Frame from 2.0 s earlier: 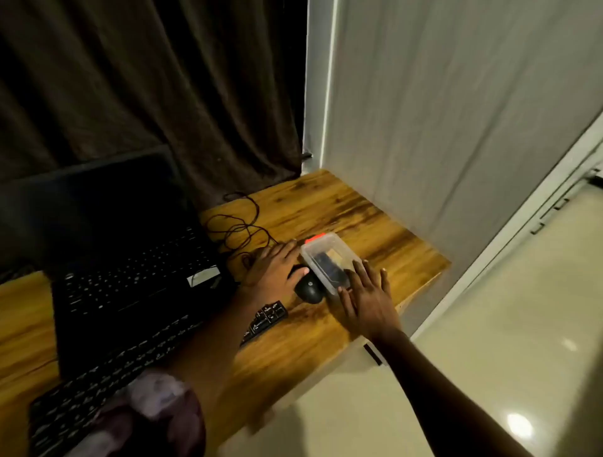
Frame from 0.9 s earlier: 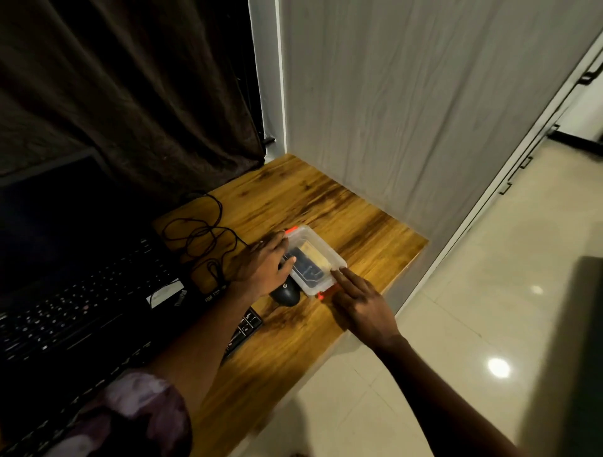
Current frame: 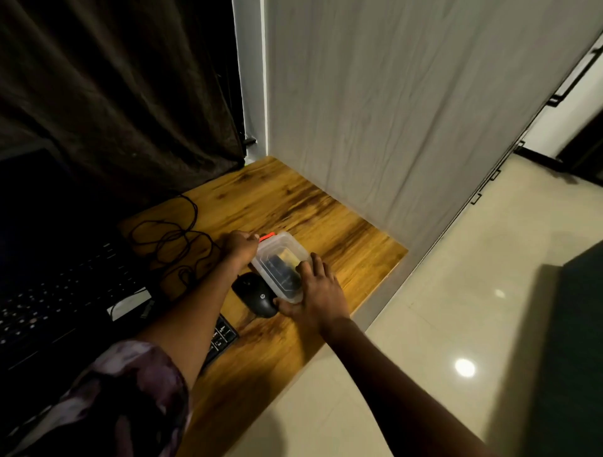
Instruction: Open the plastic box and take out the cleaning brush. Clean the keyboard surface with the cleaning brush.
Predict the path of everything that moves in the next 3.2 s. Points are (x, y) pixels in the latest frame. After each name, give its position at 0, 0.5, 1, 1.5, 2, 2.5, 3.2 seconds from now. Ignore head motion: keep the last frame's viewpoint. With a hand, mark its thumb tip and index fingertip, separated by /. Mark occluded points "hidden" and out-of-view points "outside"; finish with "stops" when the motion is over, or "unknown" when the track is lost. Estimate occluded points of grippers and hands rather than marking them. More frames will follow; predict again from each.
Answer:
clear plastic box lid: (283, 266) (291, 248) (329, 244) (330, 251) stops
black cleaning brush: (281, 273) (281, 273) (289, 279) (292, 277) (288, 253) (194, 293) (71, 386)
left hand: (256, 236)/(255, 245) (241, 230)/(246, 236) (297, 281)/(291, 257) (297, 291)/(285, 256) (302, 266)/(277, 220) (216, 317)/(167, 255) (96, 413)/(28, 375)
right hand: (277, 301)/(299, 265) (287, 275)/(303, 247) (352, 242)/(339, 246) (360, 249)/(353, 263) (343, 241)/(345, 241) (195, 295)/(186, 292) (73, 387)/(59, 394)

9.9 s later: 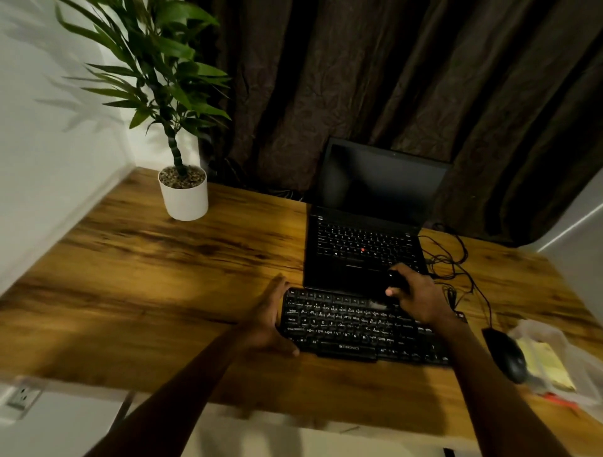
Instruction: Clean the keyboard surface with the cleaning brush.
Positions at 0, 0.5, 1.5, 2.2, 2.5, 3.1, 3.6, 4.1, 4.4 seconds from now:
black cleaning brush: (394, 284) (398, 287) (398, 285) (415, 292) (403, 290) (403, 295) (399, 295) (408, 298) (415, 300)
right hand: (389, 292)/(387, 274) (393, 294)/(391, 278) (395, 294)/(393, 276) (413, 300)/(410, 282) (400, 299)/(399, 281) (400, 303)/(398, 285) (394, 303)/(393, 284) (403, 307)/(403, 287) (412, 308)/(411, 290)

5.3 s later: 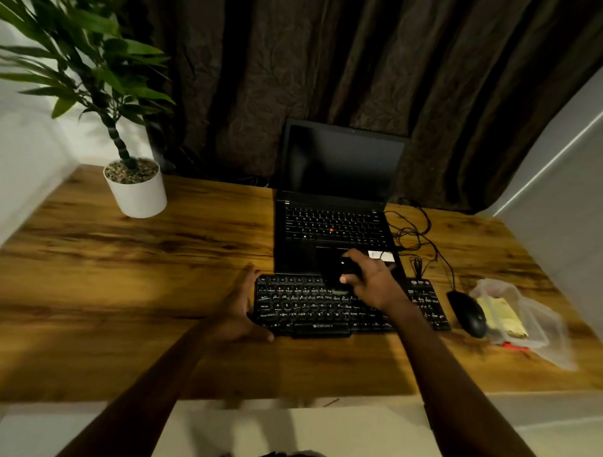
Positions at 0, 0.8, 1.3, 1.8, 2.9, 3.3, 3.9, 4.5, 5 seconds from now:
black cleaning brush: (346, 269) (352, 269) (333, 268) (311, 270) (295, 268) (298, 269) (281, 270) (271, 267) (268, 272)
left hand: (278, 340)/(259, 263) (279, 339)/(255, 262) (280, 339)/(257, 264) (280, 337)/(257, 263) (271, 341)/(264, 298) unknown
right hand: (344, 279)/(340, 261) (354, 279)/(346, 259) (332, 277)/(326, 257) (310, 278)/(305, 258) (293, 275)/(289, 257) (294, 277)/(290, 257) (279, 276)/(276, 258) (269, 271)/(265, 254) (262, 279)/(258, 259)

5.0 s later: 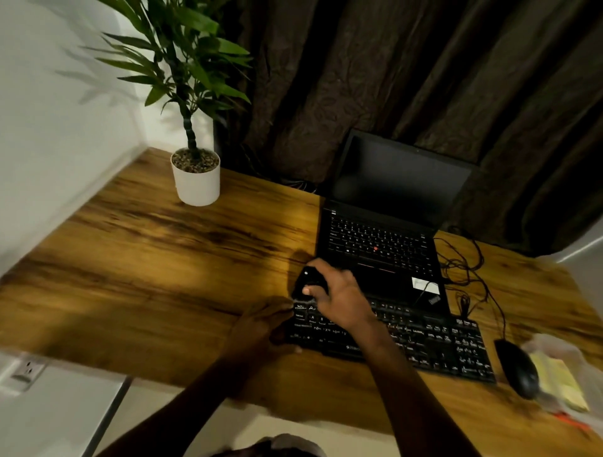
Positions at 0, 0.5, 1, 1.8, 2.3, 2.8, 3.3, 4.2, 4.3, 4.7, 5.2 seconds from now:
black cleaning brush: (310, 283) (327, 282) (328, 286) (318, 289) (326, 288) (335, 291) (349, 294) (388, 302) (383, 300) (394, 307) (400, 307)
right hand: (303, 289)/(302, 267) (322, 290)/(322, 268) (322, 293)/(323, 272) (314, 294)/(311, 274) (322, 294)/(321, 274) (329, 298)/(329, 276) (346, 299)/(345, 285) (385, 309)/(383, 294) (380, 307)/(378, 292) (390, 313)/(389, 298) (397, 316)/(396, 300)

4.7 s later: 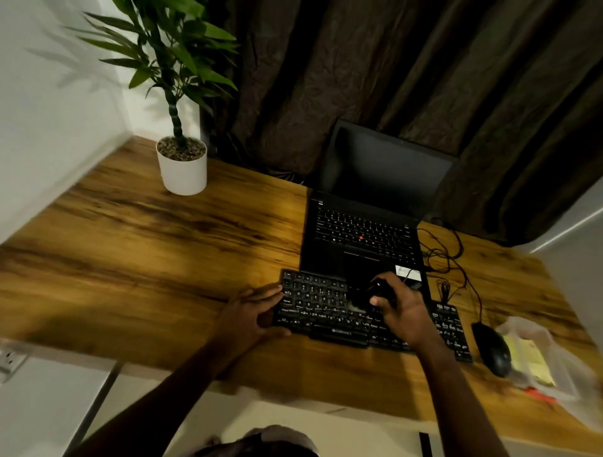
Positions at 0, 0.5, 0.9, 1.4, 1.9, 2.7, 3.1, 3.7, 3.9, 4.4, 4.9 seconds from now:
black cleaning brush: (377, 291) (383, 292) (379, 290) (384, 293) (403, 296) (422, 297) (402, 297) (386, 281) (409, 280) (393, 276) (372, 273)
left hand: (292, 330)/(284, 290) (292, 329)/(284, 291) (291, 329)/(282, 290) (288, 317)/(283, 291) (274, 308)/(284, 292) (290, 334)/(277, 299) (290, 328)/(275, 302) stops
right hand: (374, 297)/(372, 283) (380, 300)/(380, 285) (377, 296)/(377, 281) (381, 299)/(381, 283) (399, 302)/(400, 286) (416, 302)/(414, 285) (399, 302)/(397, 283) (383, 287)/(381, 269) (405, 284)/(403, 268) (390, 282)/(387, 265) (369, 279)/(366, 263)

